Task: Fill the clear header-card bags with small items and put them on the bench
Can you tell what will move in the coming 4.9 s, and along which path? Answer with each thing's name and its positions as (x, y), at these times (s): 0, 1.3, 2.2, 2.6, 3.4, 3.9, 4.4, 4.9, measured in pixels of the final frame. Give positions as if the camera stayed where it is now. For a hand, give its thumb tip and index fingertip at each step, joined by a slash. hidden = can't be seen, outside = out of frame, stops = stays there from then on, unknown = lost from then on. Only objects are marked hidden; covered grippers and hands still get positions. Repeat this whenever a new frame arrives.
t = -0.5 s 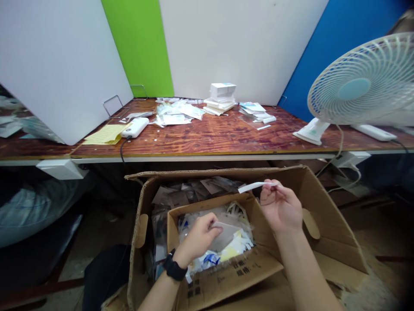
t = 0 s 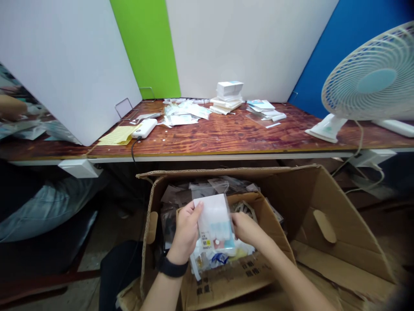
clear header-card bag with white insert: (213, 221) (213, 232) (213, 193) (211, 197) (211, 198) (211, 199) (211, 201) (214, 206)
left hand: (205, 201)/(208, 200) (206, 202)/(209, 205) (203, 205)/(206, 206) (206, 206)/(205, 209) (206, 208)/(205, 212) (207, 208)/(200, 212) (205, 204)/(209, 205) (204, 210)/(211, 205)
right hand: (229, 222)/(230, 230) (226, 208)/(219, 205) (233, 209)/(232, 211) (226, 209)/(225, 212) (226, 209)/(226, 217) (225, 207)/(230, 215) (225, 212)/(226, 213) (229, 207)/(226, 210)

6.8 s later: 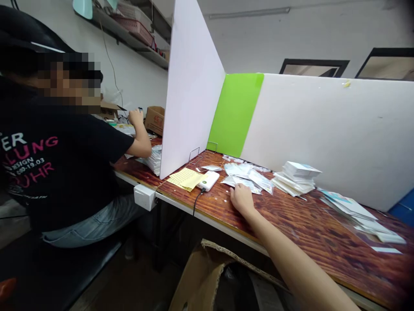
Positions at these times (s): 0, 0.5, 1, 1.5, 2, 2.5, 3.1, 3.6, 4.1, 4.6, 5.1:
clear header-card bag with white insert: (245, 183) (264, 196) outside hidden outside outside outside outside outside outside outside
white adhesive backing strip: hidden hidden (411, 294) outside outside outside hidden hidden hidden hidden hidden
right hand: (233, 188)/(234, 188) (277, 201)/(272, 197) outside outside outside outside outside outside outside outside outside

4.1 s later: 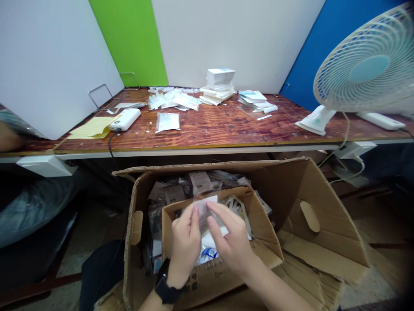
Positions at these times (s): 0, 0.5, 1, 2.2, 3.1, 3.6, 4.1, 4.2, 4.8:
clear header-card bag with white insert: (206, 214) (207, 225) (205, 212) (208, 195) (208, 195) (208, 197) (208, 198) (207, 199) (209, 203)
left hand: (199, 211)/(204, 201) (200, 206)/(193, 190) (190, 208)/(194, 207) (201, 210)/(200, 213) (200, 211)/(196, 210) (201, 206)/(205, 207) (199, 208)/(204, 206) (198, 208)/(203, 205) (210, 212)/(208, 205)
right hand: (212, 221)/(207, 203) (221, 206)/(219, 207) (222, 208)/(219, 208) (225, 204)/(222, 208) (223, 205)/(222, 210) (224, 205)/(223, 211) (222, 206)/(224, 206) (222, 208)/(222, 208) (210, 213)/(211, 212)

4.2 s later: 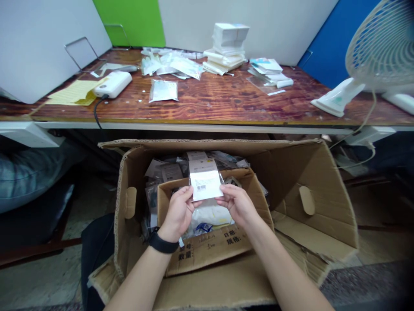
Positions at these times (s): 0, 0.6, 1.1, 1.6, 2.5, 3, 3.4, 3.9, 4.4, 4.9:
clear header-card bag with white insert: (204, 179) (206, 182) (209, 182) (171, 166) stops
clear header-card bag with white insert: (164, 91) (164, 91) (164, 91) (164, 91) (152, 89) (182, 145) (217, 210) (208, 220) (195, 200) (204, 212)
white adhesive backing strip: hidden hidden hidden hidden hidden hidden (208, 175) (219, 177) hidden hidden
left hand: (195, 186)/(200, 183) (207, 190)/(205, 184) (196, 187)/(204, 184) (162, 180)/(178, 176) (157, 155)/(162, 152) (158, 170)/(189, 173) (208, 201)/(207, 177) (207, 198)/(207, 178) (190, 180)/(187, 174) (206, 192)/(208, 188)
right hand: (219, 187)/(219, 188) (206, 192)/(207, 191) (220, 192)/(210, 193) (239, 173)/(222, 173) (135, 95)/(138, 99) unknown

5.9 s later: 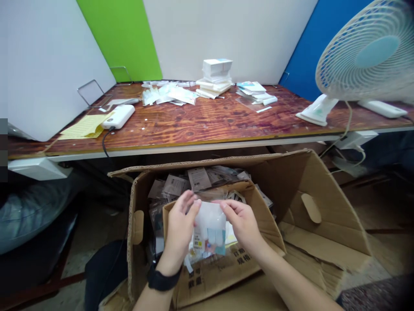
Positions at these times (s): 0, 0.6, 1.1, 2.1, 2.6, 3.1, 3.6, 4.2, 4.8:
clear header-card bag with white insert: (210, 227) (211, 200) (208, 189) (209, 190) (209, 191) (207, 193) (207, 194) (211, 197) (212, 203)
left hand: (200, 201)/(191, 191) (194, 206)/(195, 205) (201, 204)/(199, 205) (200, 207)/(198, 203) (197, 202)/(200, 205) (200, 200)/(204, 197) (199, 203)/(204, 198) (212, 206)/(208, 202) (200, 205)/(207, 201)
right hand: (221, 202)/(213, 201) (232, 209)/(224, 207) (223, 203)/(222, 206) (224, 203)/(225, 208) (222, 204)/(224, 211) (222, 205)/(224, 213) (224, 203)/(227, 214) (215, 207)/(215, 207) (224, 207)/(214, 210)

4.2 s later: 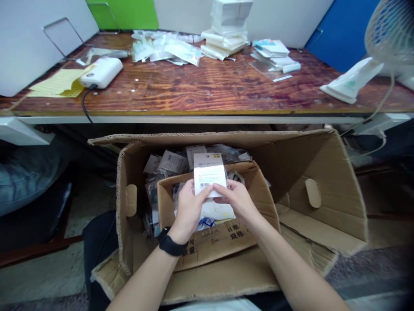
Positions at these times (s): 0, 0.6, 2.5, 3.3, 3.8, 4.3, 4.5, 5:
clear header-card bag with white insert: (107, 54) hidden outside (160, 120) (216, 196) (196, 209) (200, 201) (199, 192)
white adhesive backing strip: hidden hidden outside (160, 95) (214, 178) (263, 163) (253, 151) hidden
left hand: (210, 184)/(206, 179) (197, 182)/(205, 178) unknown
right hand: (214, 185)/(213, 185) (223, 185)/(212, 188) outside unknown

